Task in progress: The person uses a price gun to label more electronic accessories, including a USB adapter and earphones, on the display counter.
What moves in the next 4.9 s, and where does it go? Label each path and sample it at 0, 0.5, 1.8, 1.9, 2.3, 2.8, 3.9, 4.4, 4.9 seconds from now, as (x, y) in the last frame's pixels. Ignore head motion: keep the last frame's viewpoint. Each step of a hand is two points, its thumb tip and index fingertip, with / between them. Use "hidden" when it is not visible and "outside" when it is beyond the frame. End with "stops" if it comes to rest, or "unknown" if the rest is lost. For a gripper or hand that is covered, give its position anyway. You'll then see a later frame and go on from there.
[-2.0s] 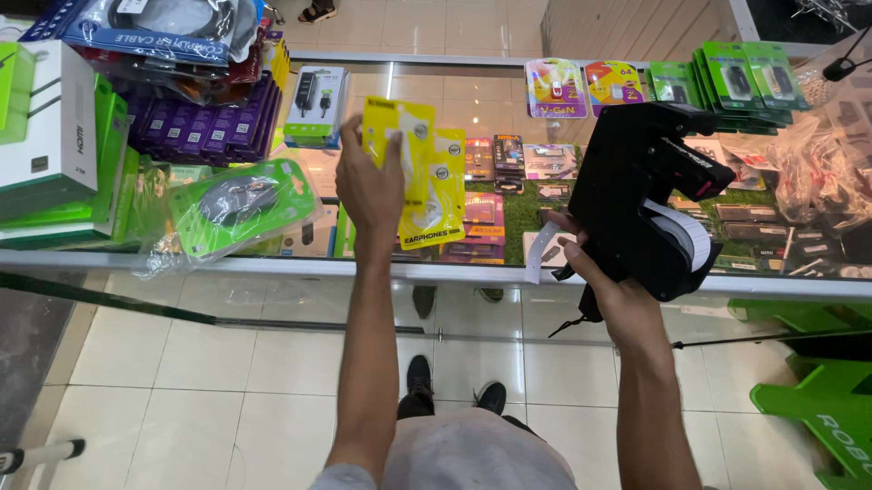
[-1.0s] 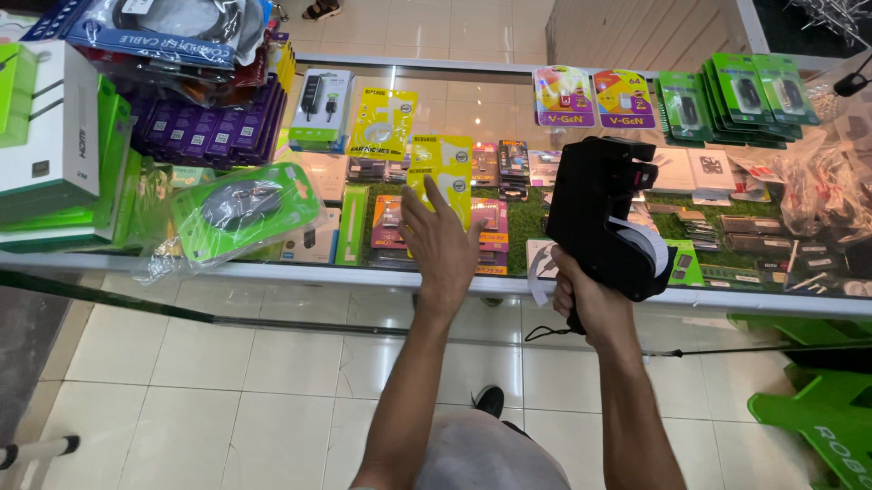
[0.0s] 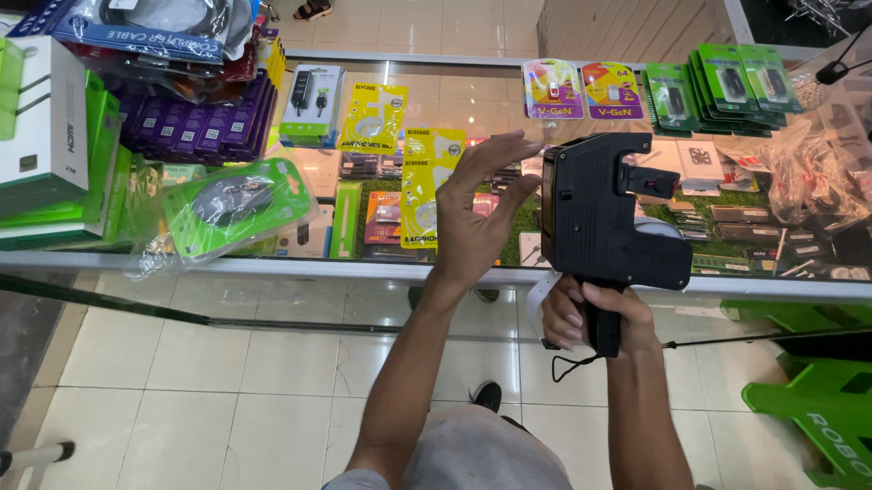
black price gun: (604, 215) (600, 217) (635, 207) (636, 208) (674, 199) (639, 189) (647, 186) (660, 205) (725, 230)
yellow earphone packet: (425, 208) (425, 208) (425, 208) (425, 208) (439, 194) (451, 179) (527, 200) (526, 213) (516, 203)
left hand: (535, 172)/(536, 141) (538, 164)/(540, 155) (549, 271)/(534, 160) (547, 270)/(532, 162) (480, 206)/(415, 161) (467, 212)/(417, 155) (537, 241)/(522, 196) (536, 248)/(529, 212) (531, 244)/(503, 193)
right hand: (588, 295)/(576, 302) (579, 296)/(572, 303) (541, 262)/(559, 257) (541, 262)/(560, 256) (575, 247)/(592, 243) (573, 250)/(575, 242) (574, 255)/(583, 245) (576, 270)/(586, 263) (612, 280)/(627, 281)

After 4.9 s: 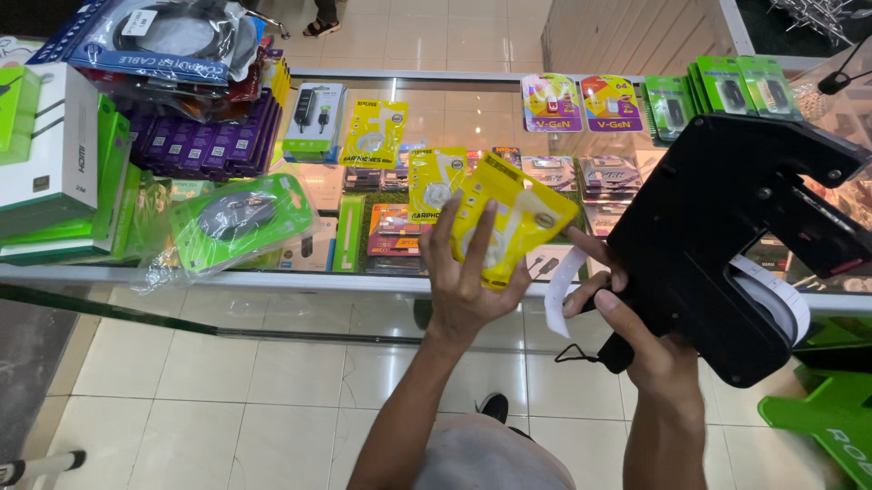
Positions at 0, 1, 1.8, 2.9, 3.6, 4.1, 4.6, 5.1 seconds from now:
black price gun: (715, 245) (598, 205) (598, 215) (576, 223) (566, 234) (579, 230) (575, 230) (612, 210)
yellow earphone packet: (508, 218) (376, 131) (380, 122) (371, 127) stops
yellow earphone packet: (436, 182) (446, 174) (482, 217) stops
left hand: (525, 257)/(496, 207) (493, 211)/(424, 161) (438, 144)/(409, 129) (450, 142)/(446, 121) (511, 197)/(501, 160) (498, 190)/(493, 159) (505, 187)/(507, 173) (513, 260)/(500, 166)
right hand: (603, 294)/(620, 296) (536, 254)/(540, 255) (544, 256)/(545, 280) (525, 258)/(541, 297) (526, 276)/(549, 322) (578, 305)/(572, 305) (575, 303)/(566, 303) (547, 266)/(552, 262)

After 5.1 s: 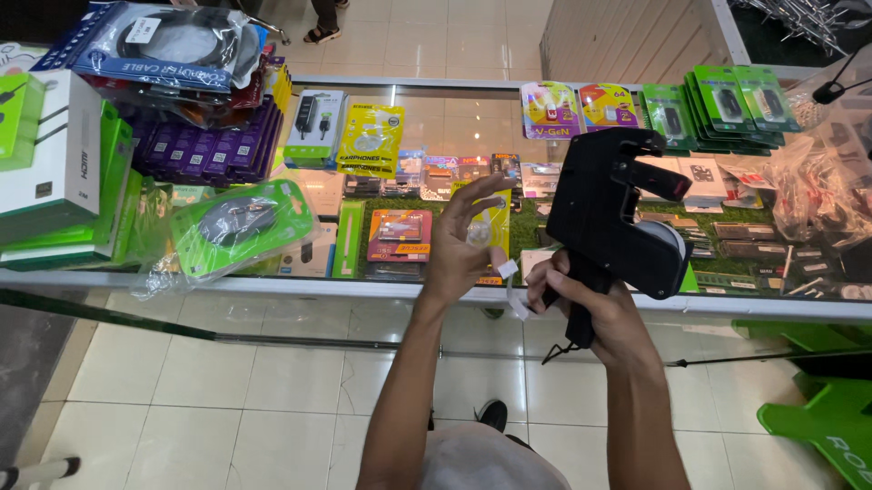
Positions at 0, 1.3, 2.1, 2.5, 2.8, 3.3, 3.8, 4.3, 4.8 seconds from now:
black price gun: (610, 218) (635, 220) (626, 224) (692, 236) (695, 250) (638, 229) (637, 224) (625, 230) (593, 234)
yellow earphone packet: (485, 223) (487, 223) (519, 234) (510, 229) (523, 232) (528, 241) (523, 244) (514, 252) (401, 136)
left hand: (511, 267)/(499, 173) (487, 231)/(433, 186) (494, 224)/(512, 219) (486, 219)/(500, 219) (496, 222)/(510, 223) (510, 232)/(519, 226) (519, 236)/(515, 226) (516, 239)/(512, 248) (402, 136)/(383, 130)
right hand: (546, 273)/(551, 269) (557, 268)/(580, 264) (552, 291)/(574, 280) (606, 303)/(625, 287) (572, 291)/(611, 284) (556, 289)/(576, 279) (552, 284)/(569, 275) (542, 295)/(557, 290) (527, 292)/(542, 292)

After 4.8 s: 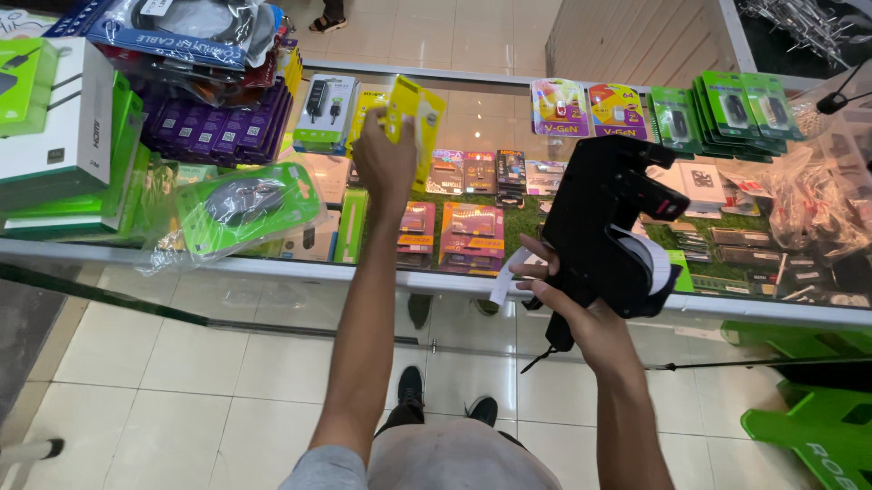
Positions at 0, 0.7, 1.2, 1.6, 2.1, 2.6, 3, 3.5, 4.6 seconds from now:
black price gun: (604, 229) (579, 230) (641, 237) (645, 239) (628, 228) (625, 224) (614, 225) (628, 234) (641, 231)
yellow earphone packet: (413, 125) (386, 106) stops
V-GeN 32GB memory card pack: (560, 108) (560, 108) (560, 108) (560, 108) (560, 108) (547, 99) (504, 150) (467, 182) (472, 193)
left hand: (414, 125)/(394, 118) (524, 125)/(502, 93) (616, 123)/(581, 77) (467, 103)/(426, 83) (586, 94)/(529, 70) (572, 122)/(523, 76) (525, 176)/(482, 129) (528, 197)/(474, 149) (542, 232)/(518, 186)
right hand: (535, 284)/(550, 284) (527, 272)/(525, 266) (585, 271)/(586, 264) (593, 271)/(595, 263) (585, 263)/(580, 257) (582, 260)/(585, 258) (570, 262)/(575, 262) (577, 272)/(584, 269) (581, 268)/(589, 258)

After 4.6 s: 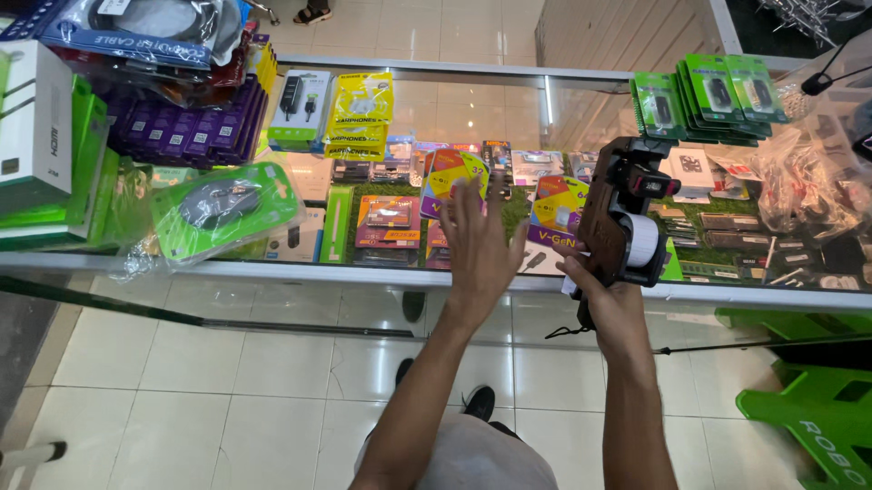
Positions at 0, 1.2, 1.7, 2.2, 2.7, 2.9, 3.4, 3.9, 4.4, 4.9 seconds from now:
black price gun: (624, 218) (544, 262) (525, 267) (538, 281) stops
left hand: (525, 222)/(499, 175) (531, 221)/(528, 180) (528, 201)/(523, 178) (538, 228)/(542, 202) (531, 235)/(544, 202) (528, 239)/(542, 203) (529, 234)/(543, 199) (524, 238)/(535, 195) (517, 241)/(532, 192) (517, 243)/(532, 189)
right hand: (564, 256)/(573, 247) (503, 318)/(502, 314) (587, 268)/(592, 241) (565, 247)/(571, 226) (579, 250)/(580, 236) (578, 251)/(578, 237) (581, 250)/(581, 236) (573, 248)/(578, 234) stops

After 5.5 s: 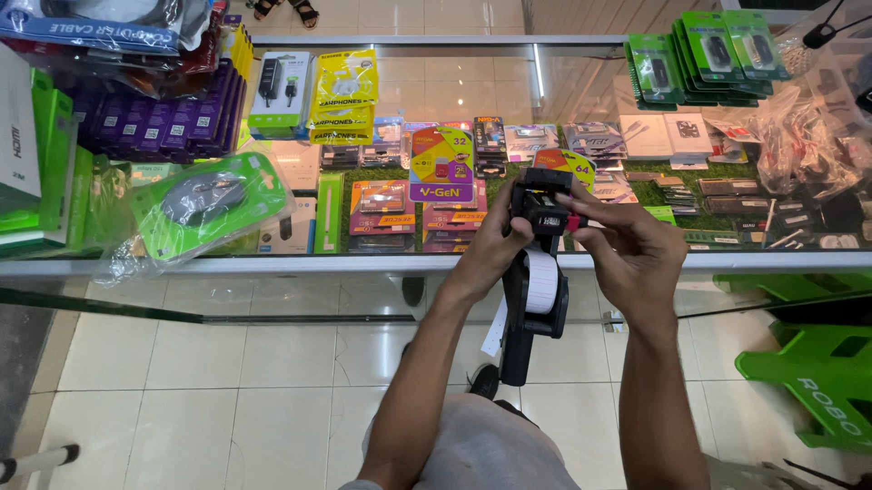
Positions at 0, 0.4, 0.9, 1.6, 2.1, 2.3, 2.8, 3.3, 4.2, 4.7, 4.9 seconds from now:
right hand: (567, 224)/(576, 206) (569, 222)/(575, 206) (572, 221)/(579, 203) (573, 221)/(579, 207) (567, 221)/(577, 207) (565, 233)/(584, 197) (586, 233)/(579, 203) (564, 217)/(575, 201) (567, 225)/(569, 201) (562, 228)/(570, 213) (561, 230)/(570, 217)

